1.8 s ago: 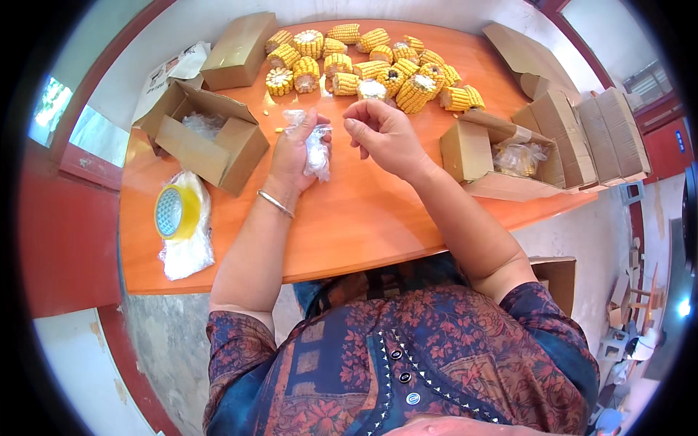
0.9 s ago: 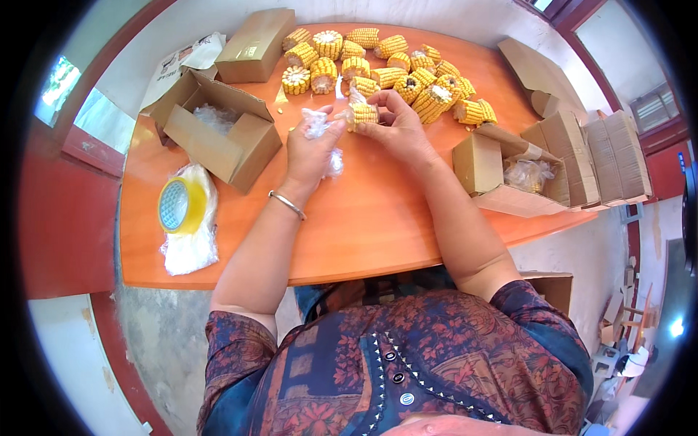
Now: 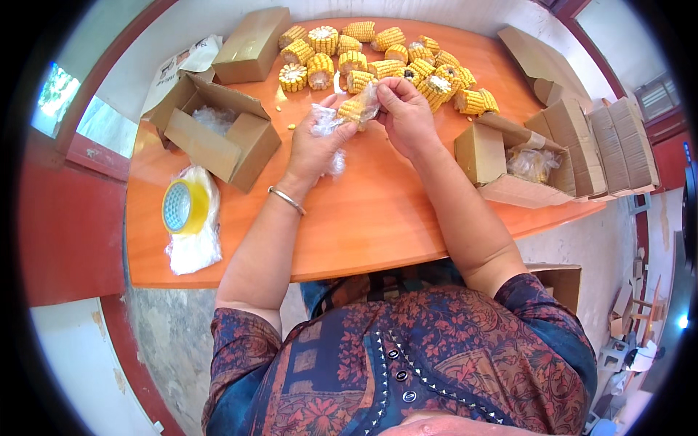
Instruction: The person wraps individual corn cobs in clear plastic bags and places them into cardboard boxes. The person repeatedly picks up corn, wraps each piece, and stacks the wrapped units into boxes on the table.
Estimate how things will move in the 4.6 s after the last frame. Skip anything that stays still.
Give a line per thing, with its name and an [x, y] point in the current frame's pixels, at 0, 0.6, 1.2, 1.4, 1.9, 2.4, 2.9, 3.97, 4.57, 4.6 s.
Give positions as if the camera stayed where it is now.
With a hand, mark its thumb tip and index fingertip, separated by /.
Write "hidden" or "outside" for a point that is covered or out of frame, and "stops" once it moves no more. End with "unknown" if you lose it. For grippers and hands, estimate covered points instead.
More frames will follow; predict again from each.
bunch of crumpled clear plastic bags: [327, 131] [315, 136] [307, 139] [308, 143] [305, 139] [298, 129] [318, 136] [305, 127] stops
short yellow corn cob piece: [353, 108] hidden hidden hidden hidden hidden hidden [389, 96] [359, 113] [353, 118]
clear plastic bag: [362, 104] [351, 117] [337, 111] [342, 111] [345, 126] [358, 117] [352, 125] [339, 113] [327, 119] [325, 120]
left hand: [352, 125]/[337, 97] [336, 121]/[333, 112] [315, 113]/[318, 113] [322, 120]/[323, 117] [317, 114]/[320, 114] [325, 116]/[314, 112] [330, 139]/[320, 128] [303, 127]/[307, 97] [309, 129]/[311, 97] [309, 130]/[311, 97]
right hand: [382, 85]/[378, 86] [382, 85]/[374, 80] [368, 102]/[369, 93] [378, 93]/[381, 88] [376, 103]/[373, 97] [388, 99]/[390, 89] [375, 101]/[379, 91] [384, 107]/[395, 80] [366, 118]/[359, 95] [358, 124]/[351, 101]

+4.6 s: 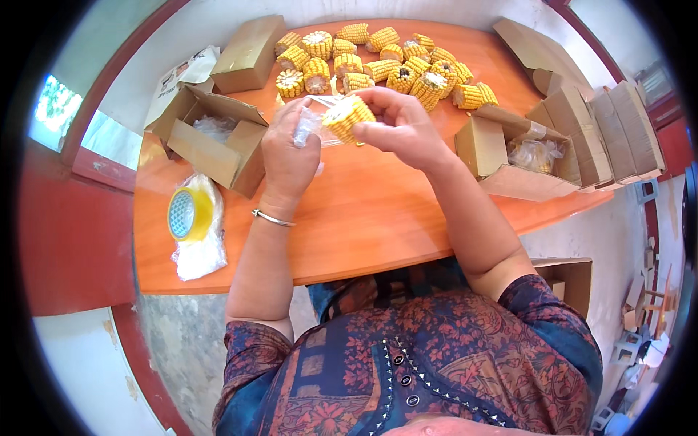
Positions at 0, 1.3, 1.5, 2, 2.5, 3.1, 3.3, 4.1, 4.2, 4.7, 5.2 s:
bunch of crumpled clear plastic bags: [304, 131] [302, 130] [298, 129] [288, 131] [296, 148] [310, 155] [319, 177] [332, 158] [337, 151] [331, 159] [439, 171]
short yellow corn cob piece: [348, 118] [338, 131] [341, 129] [353, 132] [350, 134] [346, 136] [347, 142] [362, 139] [368, 134] [368, 142] [547, 133]
clear plastic bag: [323, 122] [338, 122] [338, 121] [346, 119] [329, 132] [346, 121] [351, 130] [373, 134] [379, 130] [370, 139] [547, 129]
left hand: [308, 132]/[308, 100] [313, 128]/[313, 101] [310, 126]/[311, 99] [306, 115]/[305, 98] [320, 129]/[322, 113] [309, 116]/[327, 126] [315, 126]/[353, 141] [369, 154]/[359, 111] [369, 154]/[359, 112] [361, 153]/[355, 121] [470, 184]/[471, 149]
right hand: [354, 123]/[347, 101] [363, 111]/[365, 91] [358, 119]/[356, 102] [364, 103]/[362, 102] [332, 153]/[331, 132] [361, 124]/[357, 117] [368, 137]/[369, 130] [402, 115]/[403, 111] [402, 117]/[402, 112] [381, 181]/[383, 128] [539, 157]/[544, 122]

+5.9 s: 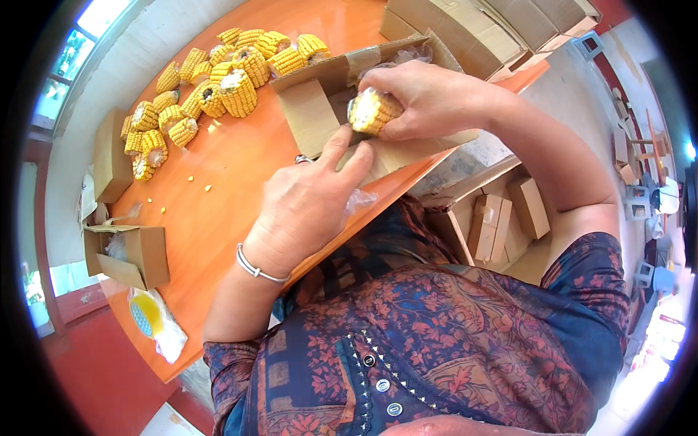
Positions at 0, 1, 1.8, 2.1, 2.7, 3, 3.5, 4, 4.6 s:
bunch of crumpled clear plastic bags: [351, 199] [324, 194] [179, 212] [185, 215] [184, 215] [187, 215] [187, 217] [177, 220] [174, 221]
open cardboard box of wrapped corn: [376, 114] [361, 94] [345, 100] stops
left hand: [345, 191]/[360, 153] [312, 182]/[323, 148] [165, 190]/[173, 188] [175, 188]/[184, 188] [181, 191]/[184, 188] [190, 195]/[191, 188] [188, 195]/[190, 193] [169, 194]/[175, 191] [166, 195]/[176, 195]
right hand: [389, 128]/[374, 98] [347, 98]/[335, 91] [187, 219]/[191, 205] [185, 189]/[190, 180] [191, 171]/[193, 170] [198, 160]/[197, 159] [194, 150]/[193, 148] [195, 190]/[196, 192] [192, 175]/[190, 184]

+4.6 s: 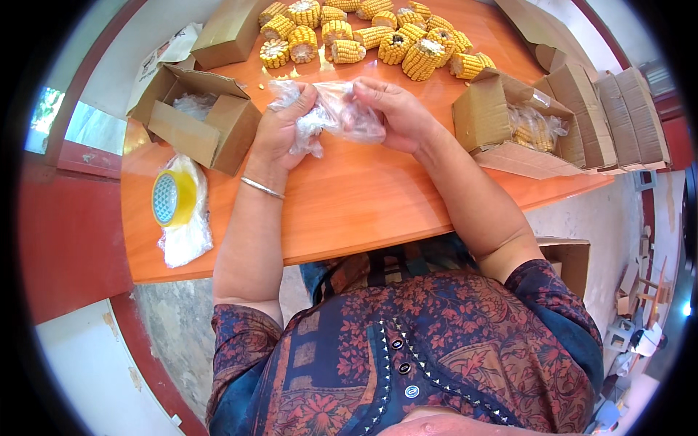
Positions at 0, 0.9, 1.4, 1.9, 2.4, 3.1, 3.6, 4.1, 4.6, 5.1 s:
bunch of crumpled clear plastic bags: [299, 118] [290, 109] [282, 103] [283, 107] [285, 105] [315, 108] [333, 102] [322, 115] [313, 108] [313, 101]
clear plastic bag: [349, 111] [359, 86] [336, 95] [335, 102] [338, 70] [329, 77] [329, 76] [330, 86] [338, 88] [350, 87]
left hand: [312, 87]/[319, 95] [307, 83]/[311, 89] [306, 81]/[303, 83] [294, 79]/[296, 89] [318, 89]/[304, 76] [320, 106]/[316, 92] [337, 105]/[328, 97] [324, 108]/[323, 94] [311, 107]/[314, 87] [317, 100]/[313, 82]
right hand: [359, 90]/[347, 96] [389, 61]/[373, 56] [345, 103]/[347, 62] [349, 98]/[350, 63] [351, 105]/[337, 70] [351, 121]/[324, 97] [357, 114]/[345, 95] [355, 120]/[335, 89] [371, 83]/[379, 48] [406, 53]/[451, 46]

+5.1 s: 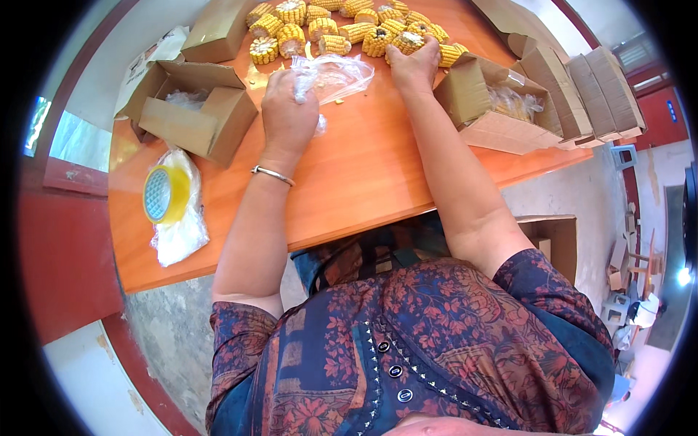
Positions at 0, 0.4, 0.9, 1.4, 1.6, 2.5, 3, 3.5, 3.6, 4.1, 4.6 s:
bunch of crumpled clear plastic bags: [304, 92] [308, 89] [314, 101] [305, 99] [305, 97] [294, 96] [273, 93] [265, 88] [290, 91] [305, 102] [288, 101]
long yellow corn cob piece: [407, 46] [404, 32] [344, 80] [333, 94] [338, 90] [333, 87] [332, 90] [336, 97] [341, 97] [334, 105] [336, 100]
clear plastic bag: [339, 77] [342, 78] [328, 76] [325, 90] [334, 90] [331, 77] [329, 77] [330, 88] [337, 84] [340, 92] [340, 104]
left hand: [308, 91]/[303, 74] [308, 92]/[302, 71] [318, 93]/[317, 69] [313, 89]/[311, 75] [313, 90]/[312, 73] [307, 90]/[304, 71] [293, 78]/[290, 65] [296, 69]/[287, 52] [323, 89]/[310, 61] [328, 95]/[326, 82] [303, 75]/[307, 79]
right hand: [388, 47]/[430, 38] [383, 38]/[415, 20] [345, 96]/[342, 57] [341, 107]/[330, 73] [343, 101]/[351, 61] [348, 66]/[349, 63] [364, 56]/[359, 52] [349, 84]/[347, 77] [353, 78]/[352, 74] [346, 93]/[334, 70] [358, 72]/[348, 73]

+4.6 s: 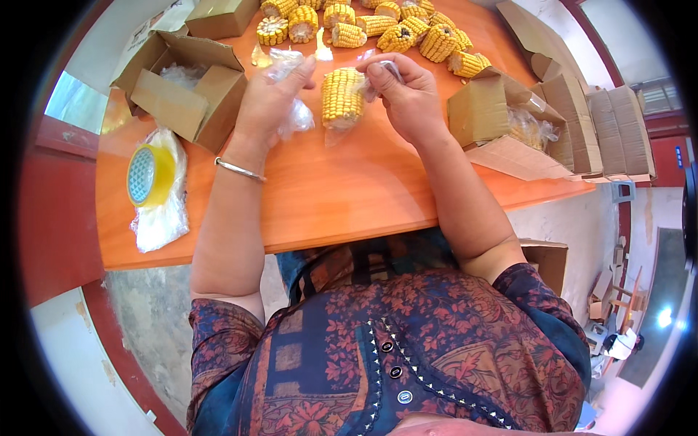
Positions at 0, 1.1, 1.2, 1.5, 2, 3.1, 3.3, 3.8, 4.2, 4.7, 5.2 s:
bunch of crumpled clear plastic bags: [290, 89] [353, 124] [362, 125] [485, 150] [462, 178] [475, 167] [435, 122] [292, 91] stops
long yellow corn cob piece: [342, 96] [430, 131] [457, 131] [544, 114] [503, 127] [504, 137] [493, 139] stops
clear plastic bag: [346, 101] [430, 129] [458, 129] [544, 112] [504, 126] [507, 134] [496, 136] stops
clear plastic bag: hidden hidden hidden hidden hidden hidden hidden [309, 99] [326, 83] [321, 78] [328, 81]
open cardboard box of wrapped corn: [509, 125] [509, 125] [509, 125] [509, 125] [499, 136] [513, 132] stops
left hand: [310, 64]/[314, 68] [389, 131]/[388, 96] [402, 134]/[400, 101] [499, 149]/[512, 128] [462, 165]/[493, 157] [474, 155]/[502, 136] [448, 118]/[459, 99] [298, 63]/[307, 67] [320, 77]/[326, 79] [308, 77]/[314, 65] [316, 83]/[315, 80]
right hand: [371, 69]/[360, 68] [449, 161]/[451, 102] [474, 163]/[475, 105] [548, 132]/[544, 107] [520, 138]/[516, 122] [509, 127]/[502, 101] [500, 116]/[504, 94] [320, 98]/[321, 96] [339, 76]/[338, 81] [343, 72]/[340, 76] [357, 64]/[354, 68]

